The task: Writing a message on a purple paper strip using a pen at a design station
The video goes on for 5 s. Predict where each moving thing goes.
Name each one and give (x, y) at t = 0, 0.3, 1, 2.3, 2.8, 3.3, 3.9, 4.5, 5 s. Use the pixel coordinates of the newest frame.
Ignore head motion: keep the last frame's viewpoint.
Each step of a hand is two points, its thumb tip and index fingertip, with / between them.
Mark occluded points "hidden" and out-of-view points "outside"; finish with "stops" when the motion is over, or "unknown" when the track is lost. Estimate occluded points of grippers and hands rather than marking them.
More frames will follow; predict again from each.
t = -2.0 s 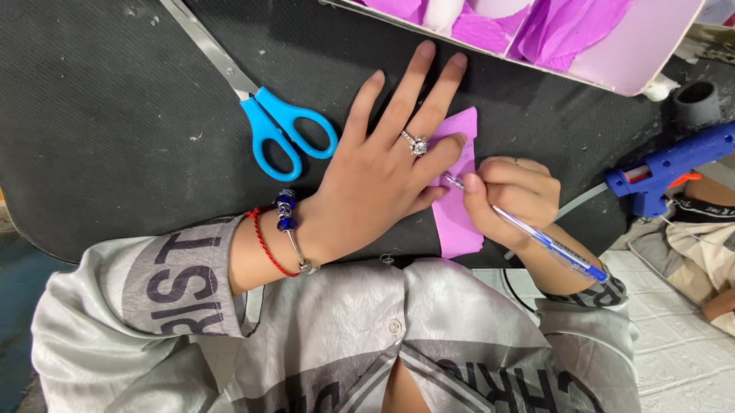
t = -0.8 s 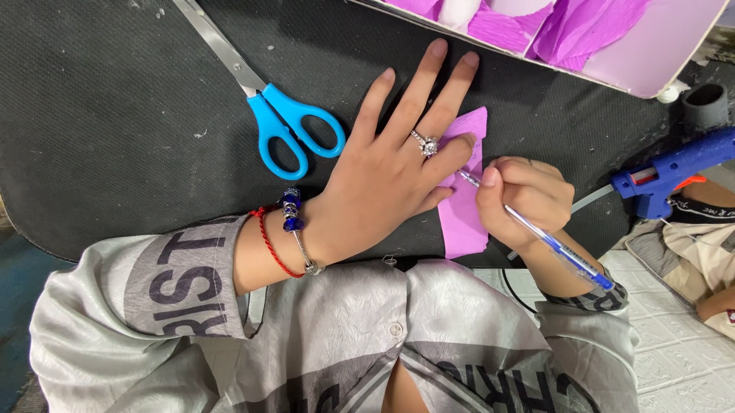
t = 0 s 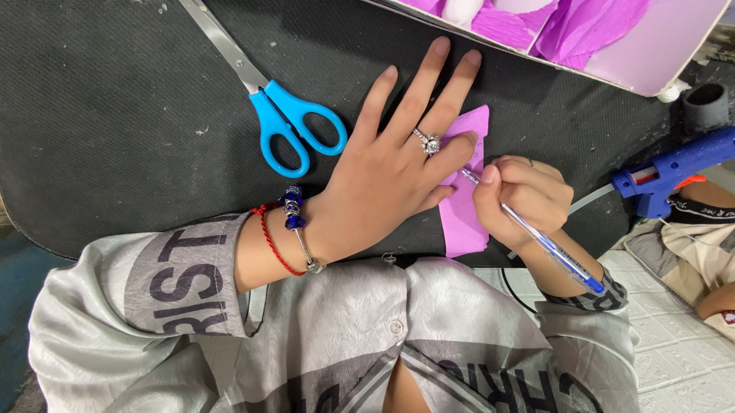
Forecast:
blue and clear ballpoint pen: (532, 231) (536, 231) (552, 226) (550, 223) (562, 222) stops
left hand: (461, 181)/(452, 143) (465, 181)/(454, 143) (466, 182)/(454, 143) (466, 177)/(456, 140) (467, 174)/(452, 142) (469, 174)/(455, 141) (471, 174)/(456, 142) (469, 173)/(456, 141) (474, 166)/(456, 142)
right hand: (489, 167)/(513, 206) (492, 168)/(516, 208) (505, 162)/(526, 199) (508, 158)/(523, 194) (519, 156)/(527, 194) (513, 159)/(533, 193) (513, 158)/(528, 194) (519, 155)/(533, 193) (519, 155)/(533, 192)

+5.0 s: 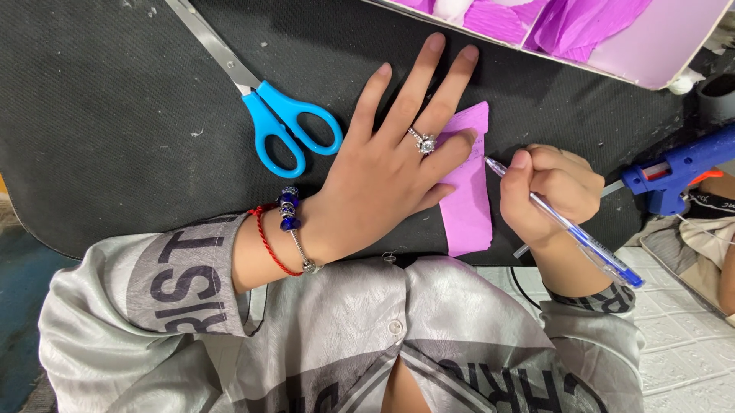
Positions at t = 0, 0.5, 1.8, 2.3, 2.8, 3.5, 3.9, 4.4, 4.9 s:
blue and clear ballpoint pen: (563, 221) (563, 219) (508, 240) (512, 239) (518, 238) (515, 239) (513, 241) (518, 239) (529, 234)
left hand: (471, 165)/(450, 141) (471, 161)/(448, 143) (464, 148)/(441, 145) (463, 152)/(442, 145) (463, 151)/(445, 141) (462, 151)/(443, 145) (465, 147)/(444, 145) (467, 145)/(444, 142) (463, 163)/(447, 143)
right hand: (519, 153)/(534, 191) (518, 153)/(533, 189) (457, 179)/(489, 216) (464, 180)/(494, 217) (469, 180)/(498, 216) (469, 179)/(498, 218) (469, 177)/(494, 215) (472, 178)/(499, 216) (483, 176)/(504, 207)

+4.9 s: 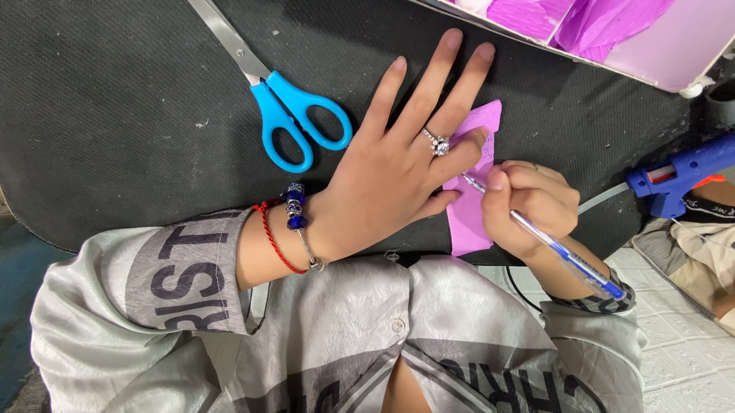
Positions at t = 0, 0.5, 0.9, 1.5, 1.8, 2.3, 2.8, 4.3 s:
blue and clear ballpoint pen: (542, 235) (532, 240) (550, 230) (546, 234) (541, 235) (541, 235) (546, 234) outside
purple paper strip: (471, 184) (471, 184) (471, 184) (471, 184) (471, 184) (471, 184) (471, 184) (513, 253)
left hand: (478, 162)/(464, 141) (479, 148)/(462, 143) (476, 158)/(465, 138) (471, 158)/(464, 137) (466, 167)/(463, 137) (477, 155)/(462, 143) (477, 151)/(462, 140) (510, 190)/(490, 179)
right hand: (496, 176)/(516, 207) (486, 176)/(514, 217) (500, 171)/(524, 204) (496, 172)/(519, 207) (496, 173)/(516, 208) (498, 171)/(519, 212) (504, 168)/(523, 208) outside/(721, 233)

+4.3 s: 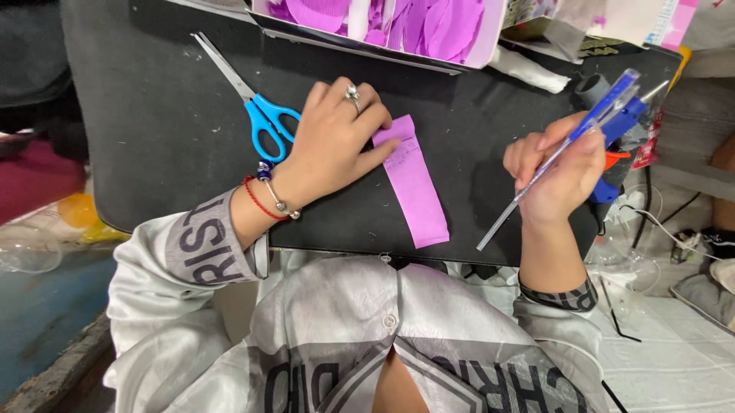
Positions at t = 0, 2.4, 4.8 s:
blue and clear ballpoint pen: (578, 132) (499, 141) (503, 136)
left hand: (399, 138)/(379, 127) (79, 279)/(90, 269) unknown
right hand: (595, 140)/(545, 145) outside (478, 140)/(497, 135)

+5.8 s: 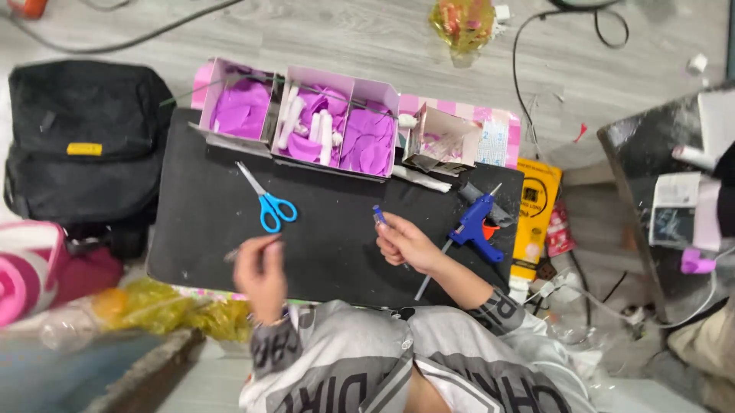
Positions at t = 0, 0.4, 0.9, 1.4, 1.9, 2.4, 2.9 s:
blue and clear ballpoint pen: (387, 232) (370, 263) (310, 210) (275, 200) (258, 193) stops
small open cardboard box: (444, 141) (444, 141) (444, 141) (474, 140) (371, 249) (366, 248) (364, 250)
left hand: (277, 243)/(277, 240) (368, 254)/(374, 256) (327, 199)/(323, 192) (315, 218)/(309, 215) (361, 294)/(352, 226) (354, 281)/(348, 259) (350, 288)/(345, 268)
right hand: (382, 227)/(380, 231) (358, 265)/(359, 271) (422, 238)/(441, 209) (479, 177)/(483, 169) (355, 307)/(354, 275) (367, 307)/(349, 302) (404, 274)/(400, 264)

